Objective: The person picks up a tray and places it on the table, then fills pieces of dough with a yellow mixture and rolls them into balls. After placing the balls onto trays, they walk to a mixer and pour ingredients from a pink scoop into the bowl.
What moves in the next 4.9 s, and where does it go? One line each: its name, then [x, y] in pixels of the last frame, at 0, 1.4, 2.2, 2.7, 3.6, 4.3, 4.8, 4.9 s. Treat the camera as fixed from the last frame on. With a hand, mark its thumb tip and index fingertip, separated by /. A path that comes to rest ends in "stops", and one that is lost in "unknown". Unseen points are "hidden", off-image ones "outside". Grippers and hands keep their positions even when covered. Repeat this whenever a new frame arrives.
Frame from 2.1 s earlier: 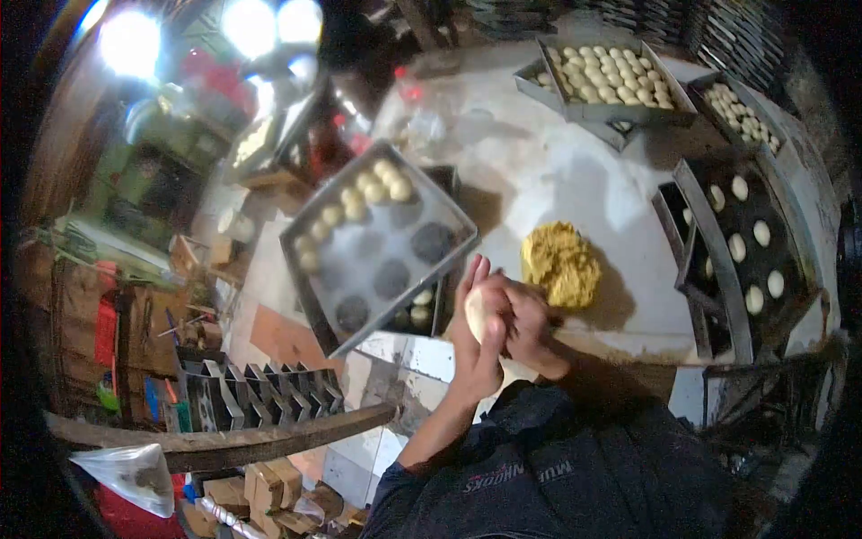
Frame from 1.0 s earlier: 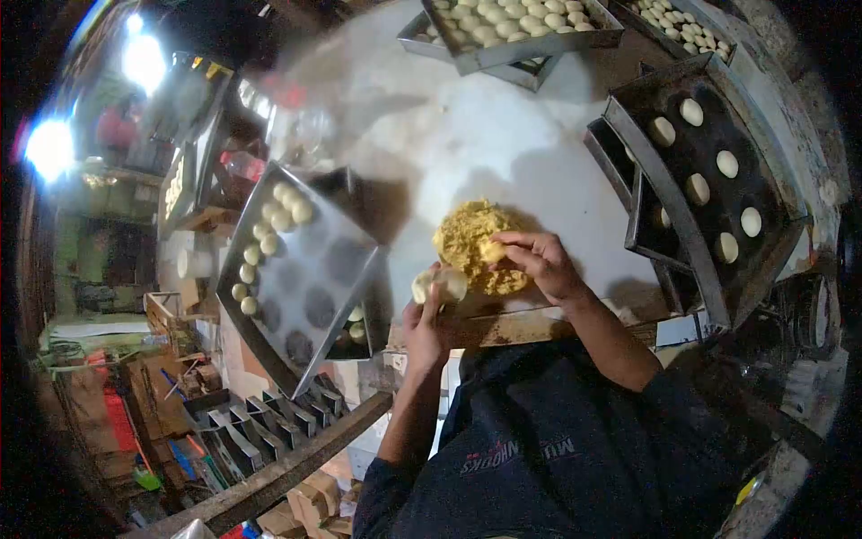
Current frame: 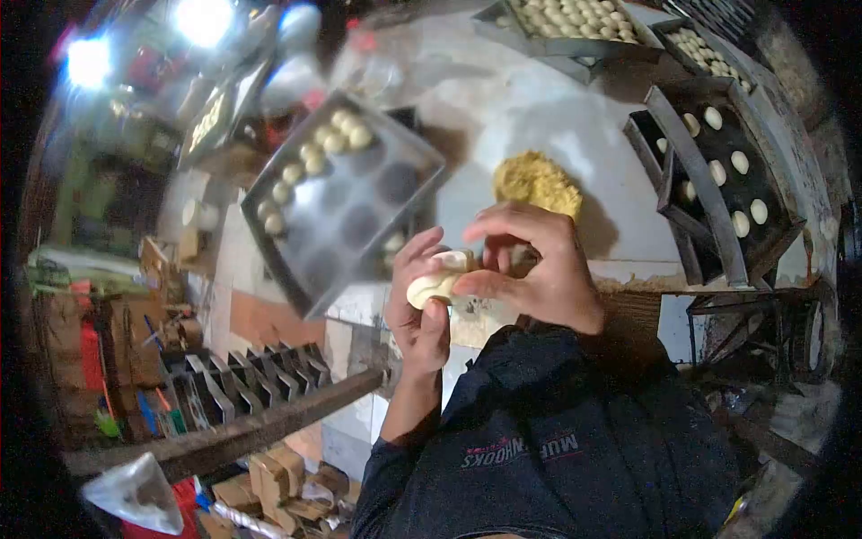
pale dough ball: [438, 280] hidden [758, 157] stops
pale dough ball: [360, 136] [360, 136] [360, 136] [372, 120] [664, 241] [488, 275] [526, 169] [531, 159]
left hand: [439, 300]/[439, 252] [712, 227]/[706, 222] [520, 183]/[522, 166] [387, 123]/[372, 118] [679, 247]/[661, 217] [472, 268]/[487, 249] [515, 166]/[517, 161] [518, 156]/[519, 154]
right hand: [466, 281]/[470, 250] [760, 216]/[759, 196] [778, 140]/[779, 124] [706, 169]/[703, 165] [669, 221]/[661, 213] [542, 185]/[552, 173] [554, 174]/[551, 158] [557, 166]/[554, 153]

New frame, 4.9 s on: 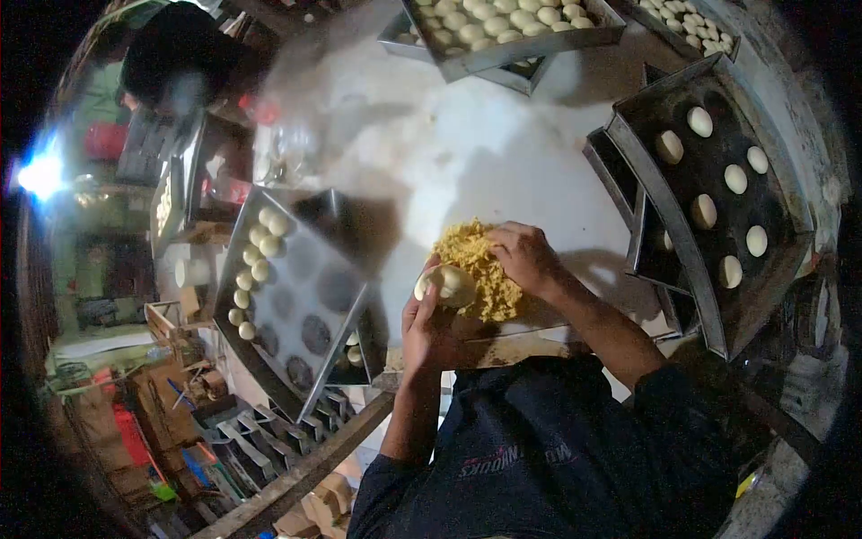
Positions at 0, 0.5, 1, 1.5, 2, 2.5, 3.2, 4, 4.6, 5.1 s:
pale dough ball: [446, 286] [445, 278] [353, 464] [369, 531] [538, 520] [755, 307] [776, 214] stops
pale dough ball: [277, 225] [277, 225] [277, 225] [277, 225] [277, 225] hidden hidden [279, 255] [588, 384] [420, 461]
left hand: [432, 281]/[440, 259] [443, 275]/[444, 249] [371, 472]/[341, 430] [391, 516]/[357, 511] [564, 531]/[514, 493] [740, 306]/[742, 293] [627, 319]/[641, 287] [295, 251]/[283, 246] [580, 385]/[568, 349] [420, 451]/[435, 429]
right hand: [495, 244]/[490, 227] [478, 278]/[463, 257] [371, 466]/[363, 460] [383, 527]/[368, 525] [562, 506]/[563, 516] [773, 333]/[782, 304] [767, 219]/[776, 190] [641, 302]/[638, 277] [589, 397]/[598, 360] [415, 445]/[413, 430]

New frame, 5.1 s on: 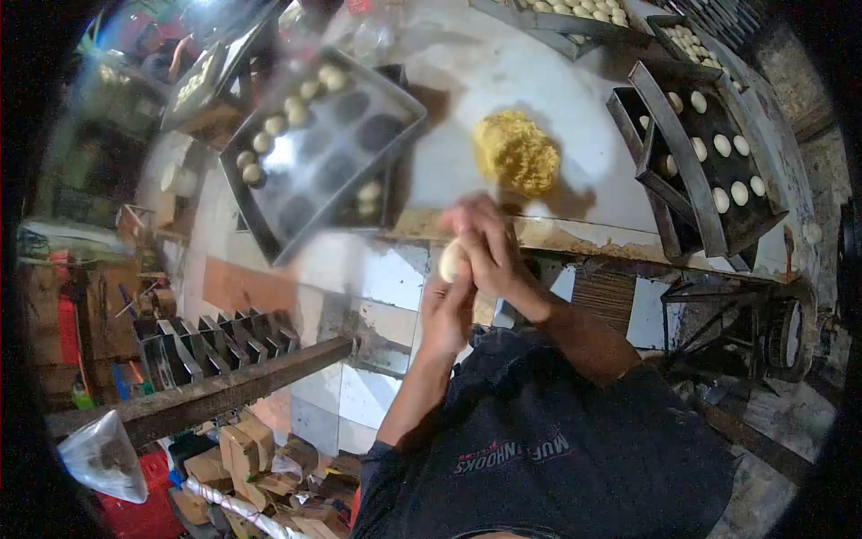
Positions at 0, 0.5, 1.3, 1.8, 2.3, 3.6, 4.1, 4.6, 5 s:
pale dough ball: [453, 261] [479, 154] [505, 93] [370, 278] [357, 349] [718, 102] stops
pale dough ball: [335, 81] [335, 81] [335, 81] [335, 81] [335, 81] [335, 81] [335, 81] [408, 47] [599, 101]
left hand: [450, 256]/[468, 243] [469, 143]/[480, 135] [518, 109]/[486, 84] [391, 292]/[373, 257] [324, 375]/[359, 321] [686, 121]/[682, 98] [348, 77]/[343, 86] [414, 58]/[404, 37] [605, 110]/[584, 86]
right hand: [466, 214]/[455, 219] [529, 126]/[527, 114] [522, 95]/[522, 87] [387, 263]/[387, 238] [373, 353]/[363, 331] [717, 99]/[719, 93] [722, 92]/[721, 83] [617, 90]/[610, 86] [608, 116]/[607, 79]

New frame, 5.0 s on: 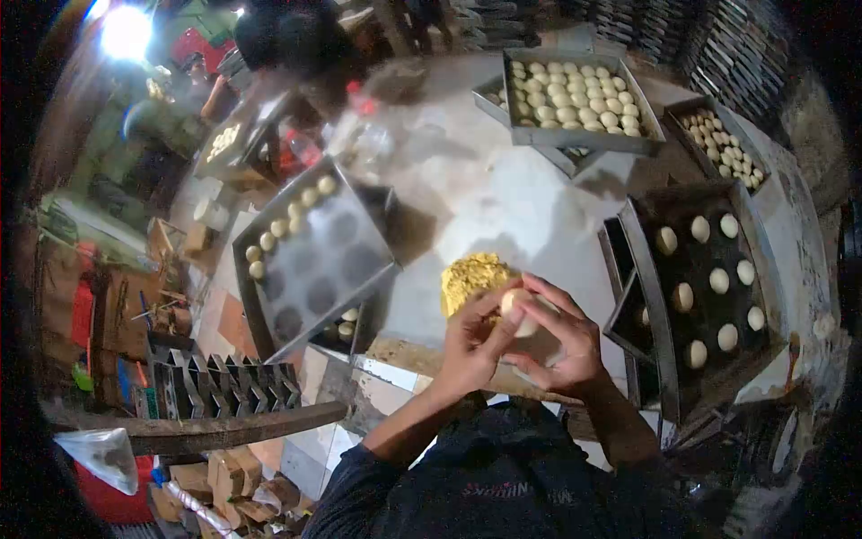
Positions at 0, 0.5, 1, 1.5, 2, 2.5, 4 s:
pale dough ball: [520, 311] [399, 410] [387, 404] [480, 290] [462, 273] [314, 429] [305, 324]
left hand: [525, 322]/[519, 280] [406, 415]/[419, 398] [367, 402]/[392, 387] [480, 286]/[489, 283] [470, 286]/[457, 255] [314, 435]/[303, 413] [315, 318]/[310, 318]
right hand: [520, 334]/[529, 293] [413, 394]/[409, 381] [501, 326]/[510, 312] [520, 287]/[515, 267] [478, 280]/[485, 266] [309, 427]/[311, 410] [271, 315]/[270, 307]

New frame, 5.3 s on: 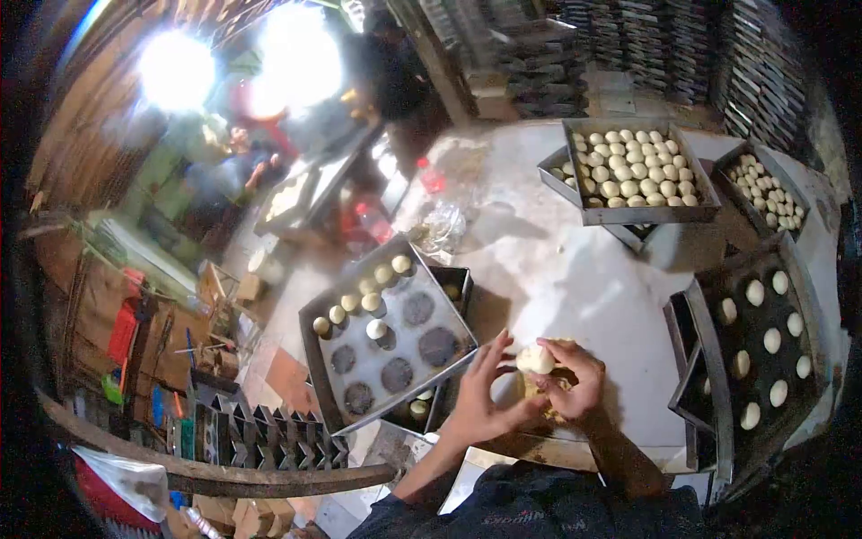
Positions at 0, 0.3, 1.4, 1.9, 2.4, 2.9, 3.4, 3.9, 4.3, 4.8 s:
pale dough ball: [535, 360] [494, 436] [511, 409] [554, 354] [445, 429] [354, 526] [426, 483] [407, 413] [365, 372] [404, 311]
left hand: [533, 390]/[512, 333] [486, 444]/[475, 417] [506, 407]/[518, 384] [563, 354]/[563, 346] [471, 451]/[439, 418] [367, 531]/[351, 516] [398, 486]/[439, 470] [450, 410]/[437, 379] [395, 378]/[392, 377] [331, 349]/[328, 338]
right hand: [528, 381]/[531, 351] [487, 442]/[489, 415] [578, 377]/[584, 361] [579, 364]/[578, 338] [449, 447]/[461, 432] [361, 532]/[358, 513] [436, 485]/[438, 461] [438, 410]/[437, 402] [358, 372]/[351, 358] [405, 324]/[398, 298]

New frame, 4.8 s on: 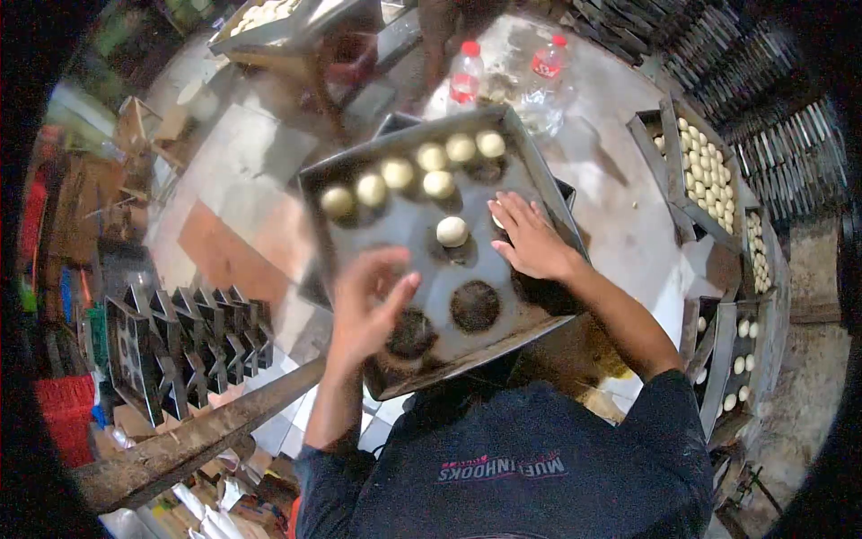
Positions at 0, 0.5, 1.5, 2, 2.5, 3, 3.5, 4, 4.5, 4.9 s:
pale dough ball: [438, 183] [538, 210] [576, 461] [623, 422] [660, 334] [674, 364] [554, 521] [650, 475] [659, 405] [496, 375]
left hand: [421, 275]/[410, 251] [542, 223]/[534, 204] [570, 452]/[572, 432] [618, 421]/[619, 389] [651, 330]/[641, 317] [655, 382]/[657, 347] [556, 506]/[558, 501] [634, 489]/[637, 464] [675, 394]/[660, 378] [517, 376]/[506, 361]
right hand: [500, 238]/[497, 197] [620, 300]/[616, 272] [605, 433]/[595, 422] [615, 341]/[631, 325] [670, 341]/[676, 323] [668, 376]/[677, 360] [562, 515]/[570, 501] [642, 464]/[654, 449] [656, 398]/[656, 389] [510, 388]/[505, 368]

